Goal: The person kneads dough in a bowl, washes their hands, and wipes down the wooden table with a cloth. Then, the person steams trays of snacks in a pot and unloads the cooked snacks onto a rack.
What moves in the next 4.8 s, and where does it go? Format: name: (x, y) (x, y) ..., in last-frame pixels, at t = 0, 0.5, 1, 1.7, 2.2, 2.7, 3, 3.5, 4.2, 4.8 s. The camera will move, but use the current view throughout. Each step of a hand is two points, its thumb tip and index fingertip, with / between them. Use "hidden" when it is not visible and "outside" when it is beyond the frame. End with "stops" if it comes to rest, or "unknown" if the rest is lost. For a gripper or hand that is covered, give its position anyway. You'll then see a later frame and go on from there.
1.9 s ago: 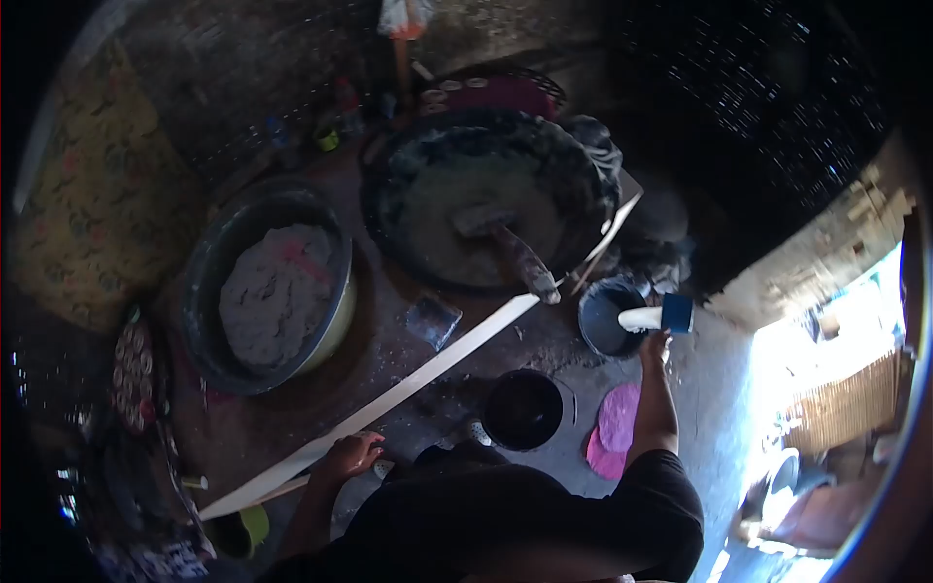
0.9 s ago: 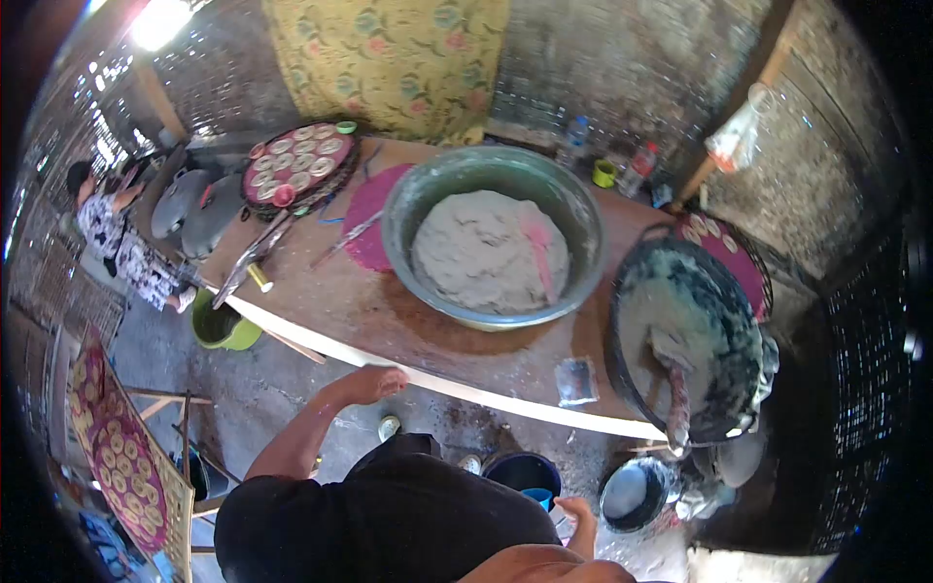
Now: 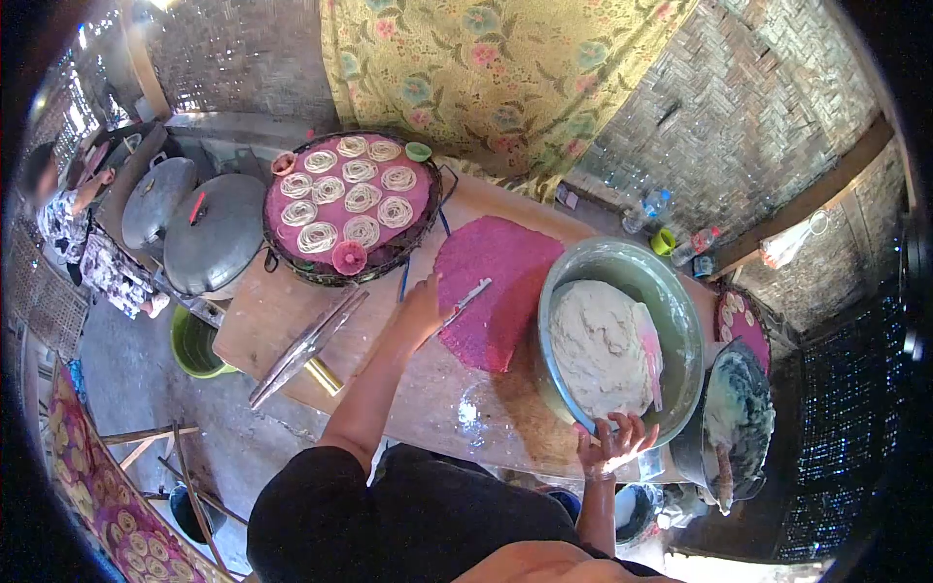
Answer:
green basin of dough: (620, 345) (622, 280) (607, 222) stops
pink mesh sheet: (490, 289) (480, 282) (470, 305) (471, 324) (500, 359) (706, 277) (772, 287) (745, 329) stops
long knife: (456, 309) (458, 306) (452, 364) (506, 355) (633, 260) stops
grey cloth with dark stripes: (762, 428) (762, 428) (762, 428) (762, 428) (762, 428) (762, 428) (762, 428) (762, 428) (784, 473) outside
left hand: (451, 311)/(436, 275) (446, 323)/(440, 288) (433, 349)/(428, 320) (448, 348)/(454, 322) (513, 389)/(530, 354) (575, 382)/(573, 347) (630, 371)/(617, 344) (666, 370)/(652, 343) (710, 377)/(707, 356) (639, 529)/(643, 516)
right hand: (580, 423)/(598, 427) (589, 327)/(606, 338) (564, 258)/(585, 250) (525, 385)/(531, 387) (541, 389)/(550, 345) (784, 289)/(778, 282) (800, 324)/(798, 322) (805, 379)/(805, 380) (786, 493)/(789, 491) outside

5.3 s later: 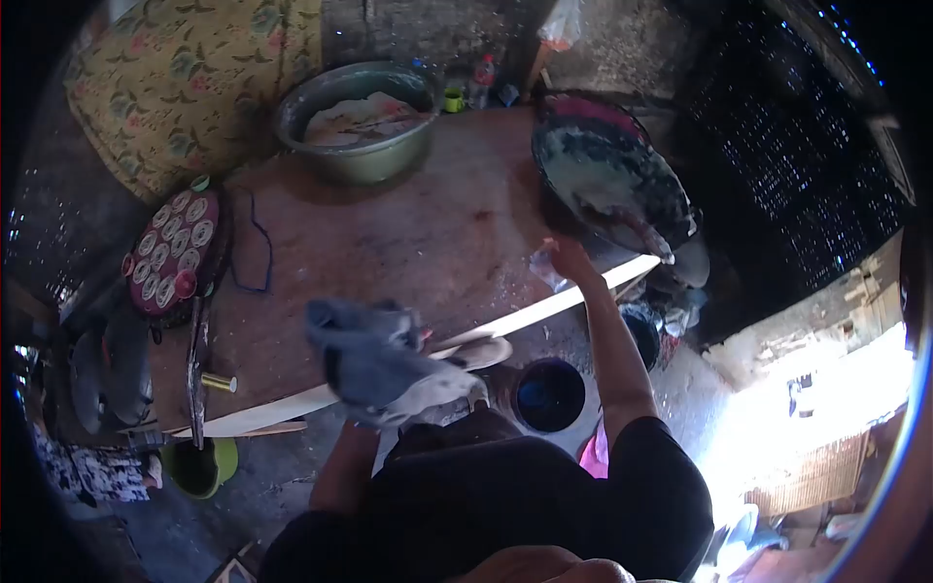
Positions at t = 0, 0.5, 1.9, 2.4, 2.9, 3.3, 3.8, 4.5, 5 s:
grey cloth with dark stripes: (382, 361) (275, 310) (364, 253) (308, 291) (312, 281) (313, 335) (307, 354) (406, 305) (340, 330)
small clear plastic packet: (548, 265) (512, 231) (500, 93) stops
blue string: (258, 248) (258, 248) (258, 248) (258, 248) (246, 217) (238, 235) (240, 243) stops
left hand: (399, 347)/(415, 337) (277, 292)/(267, 280) (333, 243)/(323, 242) (237, 268)/(206, 254) (251, 277)/(247, 261) (216, 285)/(196, 266) (193, 394)/(169, 378) (195, 406)/(182, 383) (227, 377)/(214, 357)
right hand: (548, 255)/(540, 241) (512, 202)/(514, 204) (499, 55)/(493, 54) (287, 230)/(288, 202) (273, 249)/(275, 222) (282, 339)/(267, 316) (294, 388)/(280, 381) (388, 303)/(391, 278) (305, 356)/(296, 331)

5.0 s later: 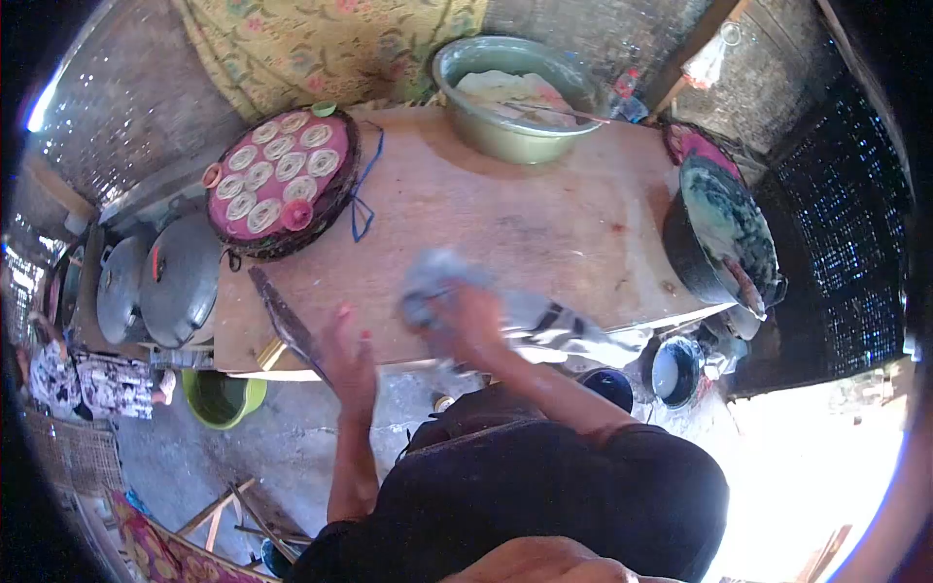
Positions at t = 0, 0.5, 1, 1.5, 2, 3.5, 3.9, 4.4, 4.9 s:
grey cloth with dark stripes: (496, 310) (590, 251) (611, 174) (626, 185) (648, 346) (471, 386) (578, 372) (588, 402) (593, 449)
left hand: (361, 338)/(351, 314) (389, 330)/(384, 309) (442, 302)/(437, 286) (439, 301)/(431, 291) (443, 311)/(443, 295) (535, 402)/(553, 376) (597, 451)/(609, 416) (634, 419)/(629, 403) (633, 427)/(624, 418)
right hand: (450, 329)/(447, 300) (601, 214)/(613, 205) (590, 153)/(601, 140) (626, 167)/(641, 157) (680, 327)/(700, 318) (423, 441)/(425, 418) (581, 357)/(582, 351) (634, 372)/(612, 383) (550, 399)/(543, 407)

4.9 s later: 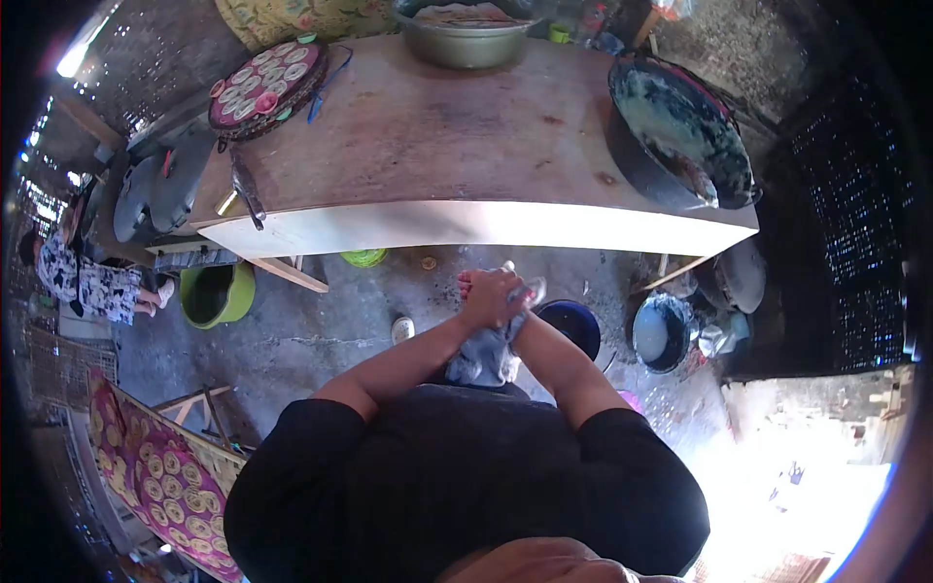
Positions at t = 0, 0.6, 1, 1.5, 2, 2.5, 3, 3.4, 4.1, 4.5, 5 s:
grey cloth with dark stripes: (493, 332) (491, 370) (504, 309) (476, 332) (442, 309) (527, 312) (517, 269) (613, 336) (579, 227) (528, 332) (553, 345)
left hand: (530, 301)/(523, 291) (504, 334)/(505, 342) (487, 320)/(491, 314) (505, 328)/(508, 325) (483, 282)/(488, 287) (490, 291)/(509, 303) (535, 288)/(548, 278) (600, 364)/(606, 338) (552, 231)/(571, 230) (533, 334)/(536, 328) (569, 361)/(571, 345)
right hand: (454, 270)/(449, 281) (488, 324)/(482, 332) (527, 268)/(511, 269) (443, 301)/(446, 294) (436, 324)/(422, 307) (547, 256)/(521, 250) (540, 170)/(523, 184) (551, 175)/(531, 173) (614, 182)/(605, 190) (639, 156)/(627, 152) (693, 150)/(678, 146)

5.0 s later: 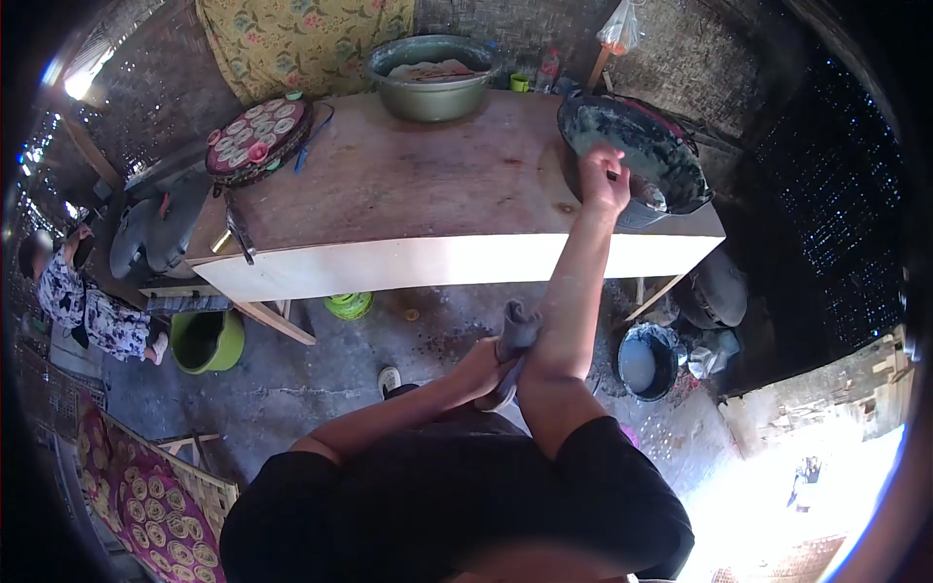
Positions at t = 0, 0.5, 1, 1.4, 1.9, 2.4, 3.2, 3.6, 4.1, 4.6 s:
grey cloth with dark stripes: (513, 347) (599, 323) (523, 359) (488, 364) (553, 337) (372, 304) (394, 158) (380, 146) (369, 193) (505, 170)
wooden dough press with brass cylinder: (238, 230) (238, 230) (238, 230) (238, 230) (238, 230) (238, 230) (238, 230) (238, 230) (238, 230) (235, 207)
left hand: (529, 359)/(532, 347) (581, 347)/(597, 305) (514, 361)/(525, 351) (513, 373)/(510, 369) (514, 321)/(517, 317) (316, 235)/(334, 229) (325, 200)/(317, 176) (301, 196)/(285, 180) (306, 193)/(294, 179) (275, 190)/(257, 166)
right hand: (629, 159)/(613, 158) (651, 262)/(625, 265) (462, 347)/(461, 340) (674, 250)/(660, 238) (304, 462)/(302, 423) (428, 328)/(419, 330) (370, 141)/(391, 112) (349, 128)/(354, 108) (363, 204)/(342, 194) (513, 134)/(516, 122)

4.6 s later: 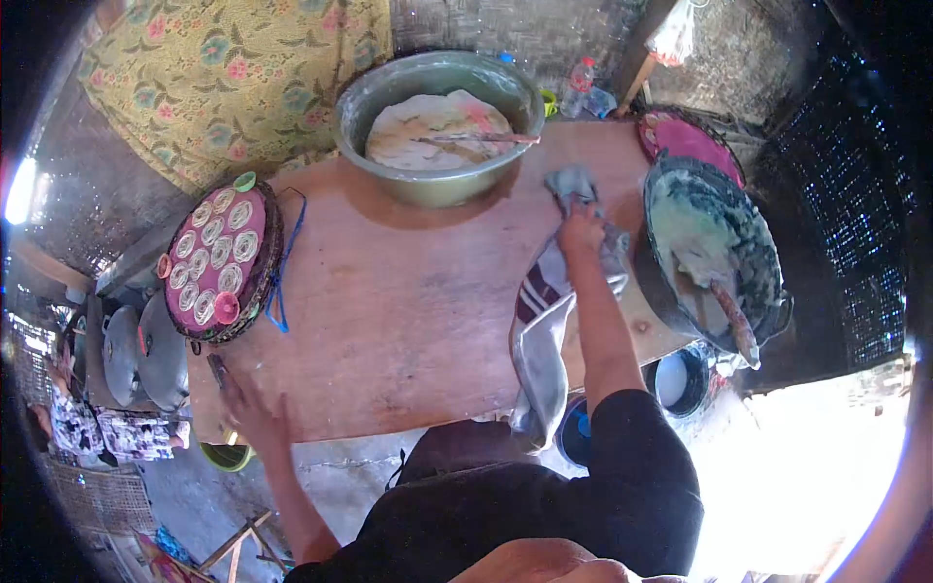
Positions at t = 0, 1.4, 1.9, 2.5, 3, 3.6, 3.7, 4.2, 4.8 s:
grey cloth with dark stripes: (566, 277) (640, 462) (601, 538) hidden hidden hidden hidden hidden hidden
wooden dough press with brass cylinder: (230, 394) (525, 290) (533, 284) stops
small pink cup: (226, 308) (226, 308) (226, 308) (226, 308) (226, 308) (143, 274) (149, 277) hidden hidden
left hand: (279, 400)/(240, 377) (521, 317)/(547, 294) (513, 337)/(533, 311) (343, 456)/(333, 436) (223, 440)/(206, 426) (188, 404)/(178, 397) stops
right hand: (572, 223)/(573, 201) (662, 440)/(668, 429) (618, 524)/(624, 518) (563, 473)/(568, 476) (234, 378)/(223, 356) (146, 281)/(139, 268) (151, 279)/(143, 269) (257, 161)/(259, 153) (187, 204)/(195, 192)

